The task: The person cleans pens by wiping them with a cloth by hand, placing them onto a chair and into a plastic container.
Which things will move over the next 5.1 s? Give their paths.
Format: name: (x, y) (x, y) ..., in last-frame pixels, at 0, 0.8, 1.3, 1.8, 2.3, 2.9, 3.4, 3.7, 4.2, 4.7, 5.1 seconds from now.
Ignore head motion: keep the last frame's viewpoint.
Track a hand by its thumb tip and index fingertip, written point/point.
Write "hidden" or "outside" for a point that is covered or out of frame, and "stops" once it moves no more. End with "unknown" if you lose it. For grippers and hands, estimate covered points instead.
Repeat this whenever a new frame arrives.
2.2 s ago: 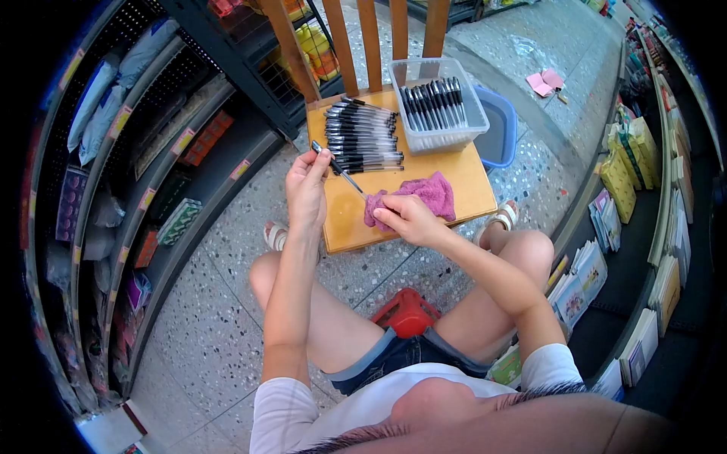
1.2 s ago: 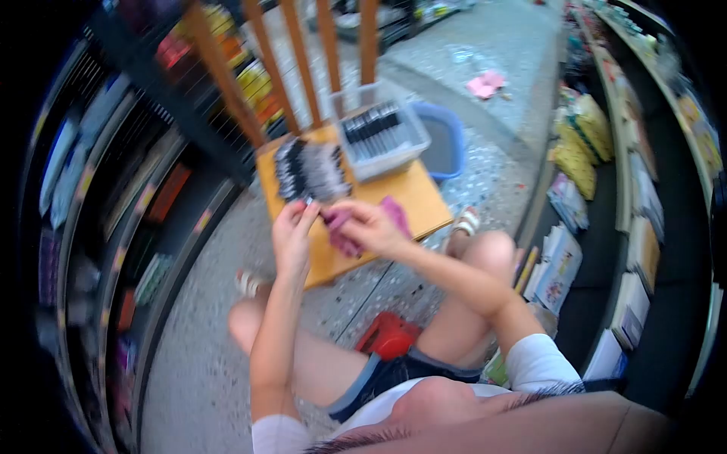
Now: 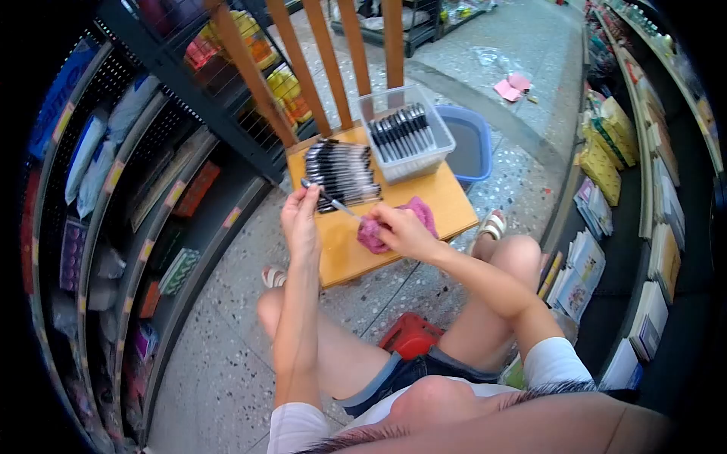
clear pen with black cap: (333, 202) (356, 175) (396, 117) (404, 130) hidden hidden hidden hidden hidden hidden hidden
clear pen with black cap: hidden hidden hidden hidden hidden hidden (351, 200) (341, 204) (335, 216) (312, 212) (360, 229)
left hand: (312, 188)/(312, 186) (328, 162)/(331, 156) (380, 98)/(380, 93) (412, 98)/(408, 94) (420, 107)/(413, 102) (360, 90)/(359, 91) (317, 186)/(319, 181) (310, 202)/(314, 199) (327, 220)/(323, 211) (297, 195)/(298, 184) (358, 211)/(356, 203)
right hand: (374, 226)/(372, 221) (394, 202)/(389, 190) (431, 147)/(431, 137) (438, 142)/(439, 138) (436, 148)/(437, 142) (413, 158)/(414, 154) (372, 200)/(373, 199) (361, 204)/(363, 204) (357, 214)/(359, 214) (378, 228)/(386, 216) (404, 186)/(394, 186)

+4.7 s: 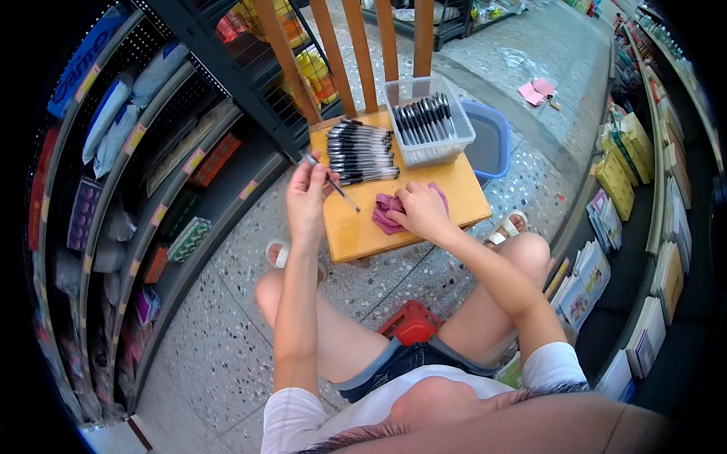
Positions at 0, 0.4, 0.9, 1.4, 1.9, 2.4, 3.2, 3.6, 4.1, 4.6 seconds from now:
pink cloth: (400, 211) (408, 200) (430, 205) (437, 203) (431, 206) (403, 205) (407, 202) (402, 201) stops
clear pen with black cap: (333, 184) (377, 205) (390, 223) (393, 214) (389, 202) (385, 189) (390, 192) (376, 199) (385, 205) (383, 193)
left hand: (320, 166)/(321, 156) (377, 188)/(375, 180) (389, 202)/(386, 192) (389, 193)/(386, 184) (390, 202)/(385, 184) (391, 203)/(387, 187) (394, 204)/(392, 187) (379, 193)/(377, 177) (386, 199)/(387, 187) (383, 200)/(383, 186)
right hand: (394, 208)/(403, 197) (423, 167)/(414, 167) (391, 190)/(388, 185) (405, 167)/(405, 167) (392, 184)/(388, 180) (391, 168)/(388, 168) (393, 167)/(391, 166) (395, 170)/(390, 166) (390, 177)/(384, 173) (391, 173)/(385, 173)

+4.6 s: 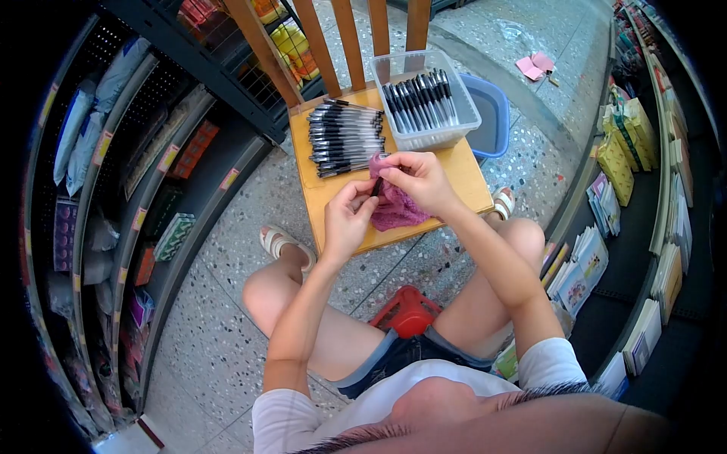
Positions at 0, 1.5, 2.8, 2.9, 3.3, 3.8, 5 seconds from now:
clear pen with black cap: (375, 193) (388, 202) (364, 196) (363, 191) (374, 206) (354, 195) (350, 188)
left hand: (375, 199)/(374, 183) (390, 208)/(388, 198) (340, 165)/(347, 160) (330, 162)/(337, 159) (355, 171)/(353, 169) (327, 160)/(332, 155) (321, 160)/(331, 153)
right hand: (384, 170)/(376, 169) (394, 157)/(395, 157) (366, 193)/(367, 193) (369, 189)/(368, 188) (368, 191)/(365, 190) (361, 201)/(361, 203) (373, 204)/(370, 202)

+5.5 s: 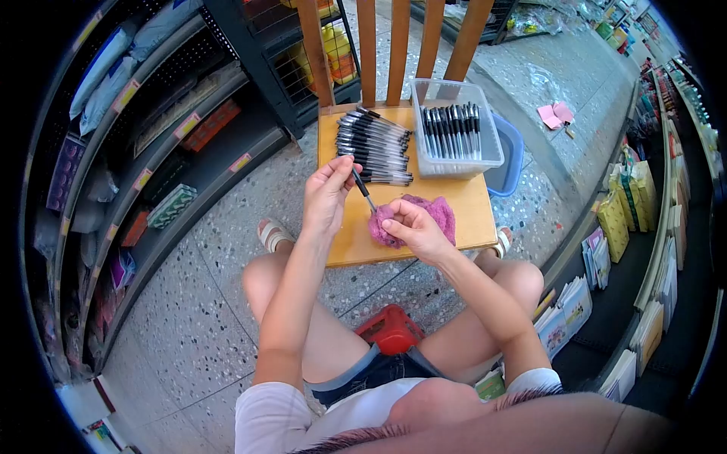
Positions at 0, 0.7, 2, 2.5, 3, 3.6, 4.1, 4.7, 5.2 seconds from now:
clear pen with black cap: (369, 199) (355, 192) (364, 183) (364, 192) (369, 200) (394, 175) (454, 109) (451, 128) hidden
left hand: (345, 162)/(351, 159) (327, 158)/(328, 157) (325, 155)/(333, 148) (339, 163)/(349, 160) (341, 159)/(352, 156) (359, 135)/(367, 130) (441, 65)/(445, 67) (466, 93)/(463, 95) (465, 103)/(461, 105)
right hand: (384, 221)/(382, 219) (382, 227)/(383, 224) (404, 213)/(400, 208) (397, 233)/(393, 228) (407, 219)/(406, 211) (428, 201)/(421, 194) (499, 153)/(498, 148) (504, 142)/(502, 141) (501, 142)/(500, 143)

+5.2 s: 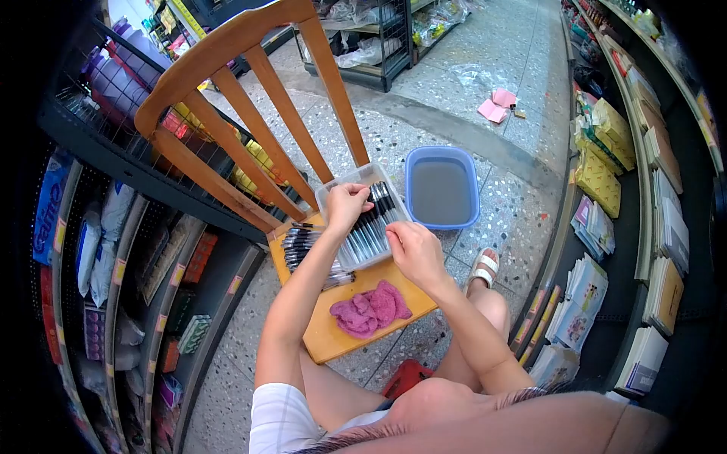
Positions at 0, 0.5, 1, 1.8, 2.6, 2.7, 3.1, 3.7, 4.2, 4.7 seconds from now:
clear pen with black cap: hidden hidden hidden (315, 293) (294, 315) (311, 326) (346, 343) (354, 333) (342, 331) (346, 340)
left hand: (367, 189)/(367, 190) (369, 189)/(368, 185) (349, 192)/(349, 187) (283, 295)/(283, 287) (286, 306)/(290, 299) (299, 310)/(305, 304) (343, 326)/(346, 321) (356, 331)/(360, 325) (338, 320)/(345, 318) (348, 328)/(351, 319)
right hand: (393, 233)/(393, 233) (392, 235)/(394, 233) (375, 248)/(375, 244) (331, 290)/(331, 287) (343, 321)/(347, 311) (345, 321)/(348, 316) (351, 324)/(349, 320) (351, 308)/(345, 308) (349, 296)/(342, 295) (343, 306)/(339, 304)

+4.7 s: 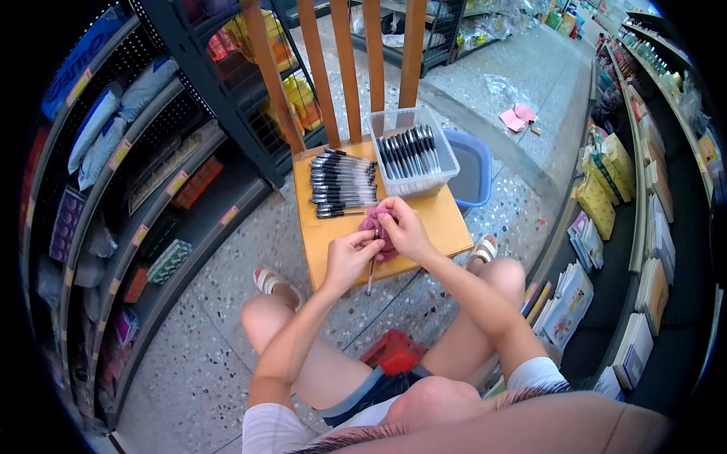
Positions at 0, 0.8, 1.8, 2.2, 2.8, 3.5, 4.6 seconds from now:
pink cloth: (383, 234) (386, 228) (381, 232) (372, 238) (371, 243) stops
clear pen with black cap: (373, 257) (374, 240) (372, 226) (370, 244) (367, 250) (360, 243) (345, 227)
left hand: (380, 241)/(382, 235) (375, 249)/(373, 242) (375, 238)/(376, 234) (354, 216)/(363, 213) (362, 221)/(360, 224) (340, 211)/(346, 208) (323, 198)/(332, 193)
right hand: (383, 213)/(379, 211) (387, 199)/(386, 196) (375, 216)/(369, 214) (365, 231)/(360, 233) (368, 225)/(358, 231) (358, 239)/(356, 249) (359, 245)/(359, 256)

